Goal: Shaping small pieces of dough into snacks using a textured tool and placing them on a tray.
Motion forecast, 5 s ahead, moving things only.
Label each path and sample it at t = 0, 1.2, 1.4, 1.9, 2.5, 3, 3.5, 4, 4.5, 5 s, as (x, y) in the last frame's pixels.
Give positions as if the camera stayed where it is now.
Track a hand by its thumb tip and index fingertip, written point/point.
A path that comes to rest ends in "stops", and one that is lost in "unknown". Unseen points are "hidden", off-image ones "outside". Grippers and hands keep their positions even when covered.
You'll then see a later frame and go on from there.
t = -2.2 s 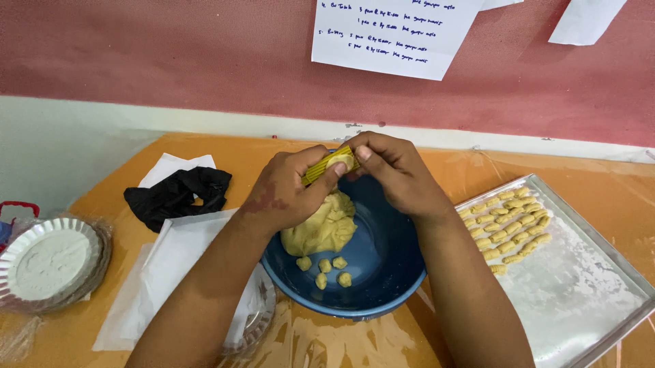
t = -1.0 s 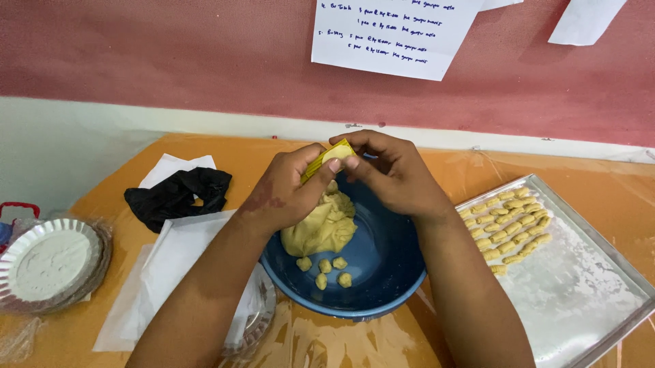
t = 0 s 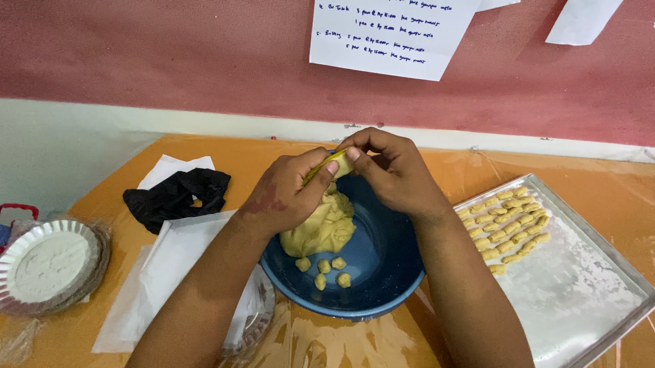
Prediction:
left hand: (332, 161)/(325, 185) (336, 161)/(323, 190) (330, 159)/(319, 193) (328, 157)/(319, 186) (333, 169)/(328, 180) (332, 169)/(327, 188) (330, 162)/(332, 177) (329, 168)/(332, 184) (322, 156)/(326, 184) (335, 170)/(342, 174)
right hand: (349, 150)/(338, 151) (345, 158)/(339, 156) (348, 147)/(336, 155) (344, 156)/(334, 150) (348, 154)/(337, 150) (353, 145)/(340, 153) (340, 162)/(335, 140) (337, 166)/(337, 138) (352, 150)/(338, 133) (354, 150)/(341, 135)

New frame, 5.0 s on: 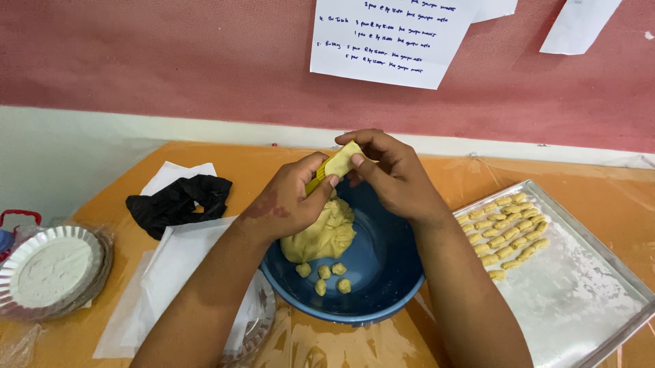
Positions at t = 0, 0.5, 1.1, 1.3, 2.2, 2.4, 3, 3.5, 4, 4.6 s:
yellow ridged plastic paddle: (330, 168) (339, 164) (339, 175) (340, 177) (334, 170) (334, 166) (335, 163) (337, 162) (335, 160) (332, 166)
small piece of yellow dough: (342, 160) (345, 159) (353, 166) (356, 168) (345, 164) (345, 160) (346, 156) (346, 158) (343, 154) (341, 165)
left hand: (335, 176)/(342, 180) (326, 164)/(331, 192) (338, 186)/(340, 193) (339, 189)/(339, 195) (338, 174)/(331, 187) (331, 176)/(333, 185) (332, 169)/(335, 183) (329, 168)/(327, 192) (335, 171)/(340, 180) (329, 167)/(325, 190)
right hand: (353, 157)/(341, 141) (339, 172)/(336, 142) (340, 172)/(338, 155) (341, 172)/(342, 164) (354, 150)/(345, 148) (359, 149)/(346, 143) (345, 160)/(341, 142) (343, 165)/(341, 146) (349, 158)/(345, 135) (352, 152)/(345, 148)

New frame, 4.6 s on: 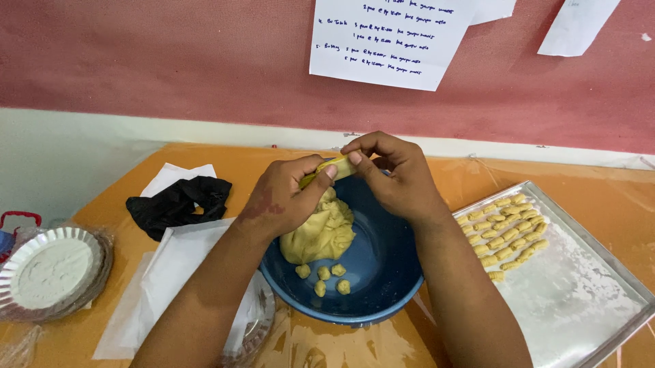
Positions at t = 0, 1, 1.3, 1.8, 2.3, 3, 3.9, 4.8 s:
yellow ridged plastic paddle: (331, 168) (333, 165) (331, 160) (338, 156) (348, 152) (349, 158) stops
small piece of yellow dough: (340, 167) (341, 161) (337, 153) (341, 150) (349, 147) (352, 146) (358, 141) (365, 131)
left hand: (328, 169)/(324, 192) (325, 159)/(316, 194) (337, 165)/(335, 186) (328, 172)/(328, 193) (344, 186)/(363, 184) (342, 196)/(361, 181) (342, 201)/(357, 194) (344, 201)/(357, 193)
right hand: (351, 153)/(344, 149) (362, 149)/(344, 140) (351, 155)/(344, 132) (357, 149)/(350, 126) (331, 185)/(342, 118) (346, 161)/(357, 110) (354, 147)/(372, 109) (370, 136)/(371, 124)

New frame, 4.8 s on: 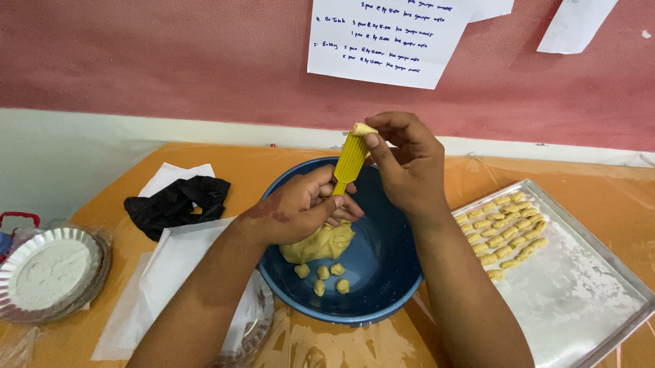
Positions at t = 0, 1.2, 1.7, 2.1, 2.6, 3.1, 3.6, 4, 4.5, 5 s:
yellow ridged plastic paddle: (351, 159) (345, 156) (345, 159) (346, 160) (346, 160) (340, 150) (318, 133) (322, 135) (322, 138) (326, 154)
small piece of yellow dough: (364, 130) (551, 179) (574, 237) (558, 236) (554, 237) (543, 233) stops
small piece of yellow dough: (337, 269) (337, 269) (337, 269) (337, 269) (337, 269) (337, 269) (337, 269) (346, 231) (363, 155) (344, 154)
left hand: (343, 200)/(357, 192) (343, 195)/(348, 189) (343, 199)/(349, 193) (342, 200)/(349, 194) (341, 199)/(349, 193) (342, 190)/(346, 168) (314, 161)/(322, 164) (320, 167)/(328, 166) (319, 167)/(330, 153) (326, 169)/(334, 171)
right hand: (370, 134)/(370, 122) (530, 181)/(529, 169) (570, 241)/(564, 234) (560, 238)/(551, 230) (554, 239)/(547, 235) (570, 237)/(559, 222) (356, 278)/(347, 267) (326, 261)/(329, 258) (367, 137)/(365, 155) (328, 164)/(339, 144)

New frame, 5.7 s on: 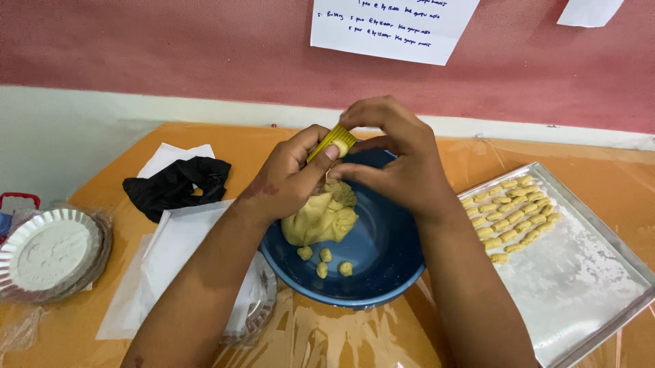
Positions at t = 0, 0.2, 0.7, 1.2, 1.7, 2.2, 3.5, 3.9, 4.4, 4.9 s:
yellow ridged plastic paddle: (331, 144) (331, 144) (329, 148) (327, 157) (328, 155) (328, 157) (329, 153) (332, 157) (339, 151) (331, 146)
left hand: (336, 149)/(342, 159) (333, 145)/(343, 160) (339, 143)/(344, 165) (341, 157)/(342, 166) (336, 155)/(340, 174) (338, 161)/(335, 181) (337, 155)/(336, 185) (342, 157)/(337, 176) (336, 157)/(336, 189) (335, 151)/(333, 180)
right hand: (327, 164)/(342, 119) (343, 147)/(341, 128) (347, 142)/(342, 138) (343, 150)/(338, 142) (346, 143)/(340, 142) (348, 140)/(345, 147) (358, 133)/(345, 143) (342, 149)/(340, 140) (345, 142)/(341, 143) (361, 133)/(348, 124)

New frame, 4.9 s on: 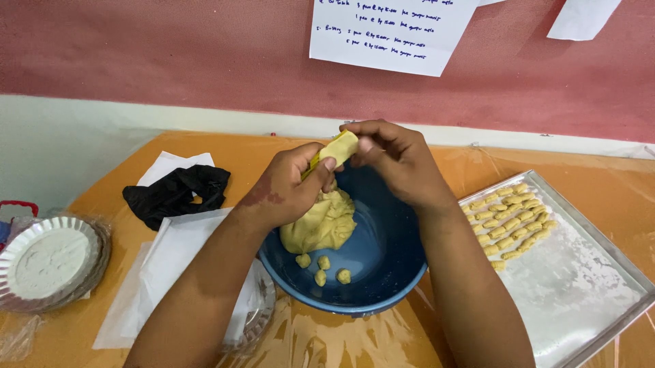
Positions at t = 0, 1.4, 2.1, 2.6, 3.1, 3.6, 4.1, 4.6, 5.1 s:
small piece of yellow dough: (340, 149) (345, 158) (342, 155) (344, 156) (351, 161) (344, 164) (345, 162) (343, 155) (339, 148)
left hand: (333, 159)/(331, 188) (335, 159)/(338, 187) (333, 165)/(332, 183) (333, 162)/(328, 186) (338, 165)/(334, 188) (334, 160)/(329, 186) (330, 159)/(324, 186) (330, 155)/(331, 187) (338, 165)/(341, 171)
right hand: (359, 141)/(346, 132) (352, 144)/(344, 144) (354, 140)/(346, 141) (354, 145)/(346, 144) (347, 155)/(344, 149) (351, 147)/(344, 145) (354, 144)/(345, 143) (354, 142)/(345, 141) (355, 140)/(348, 137)

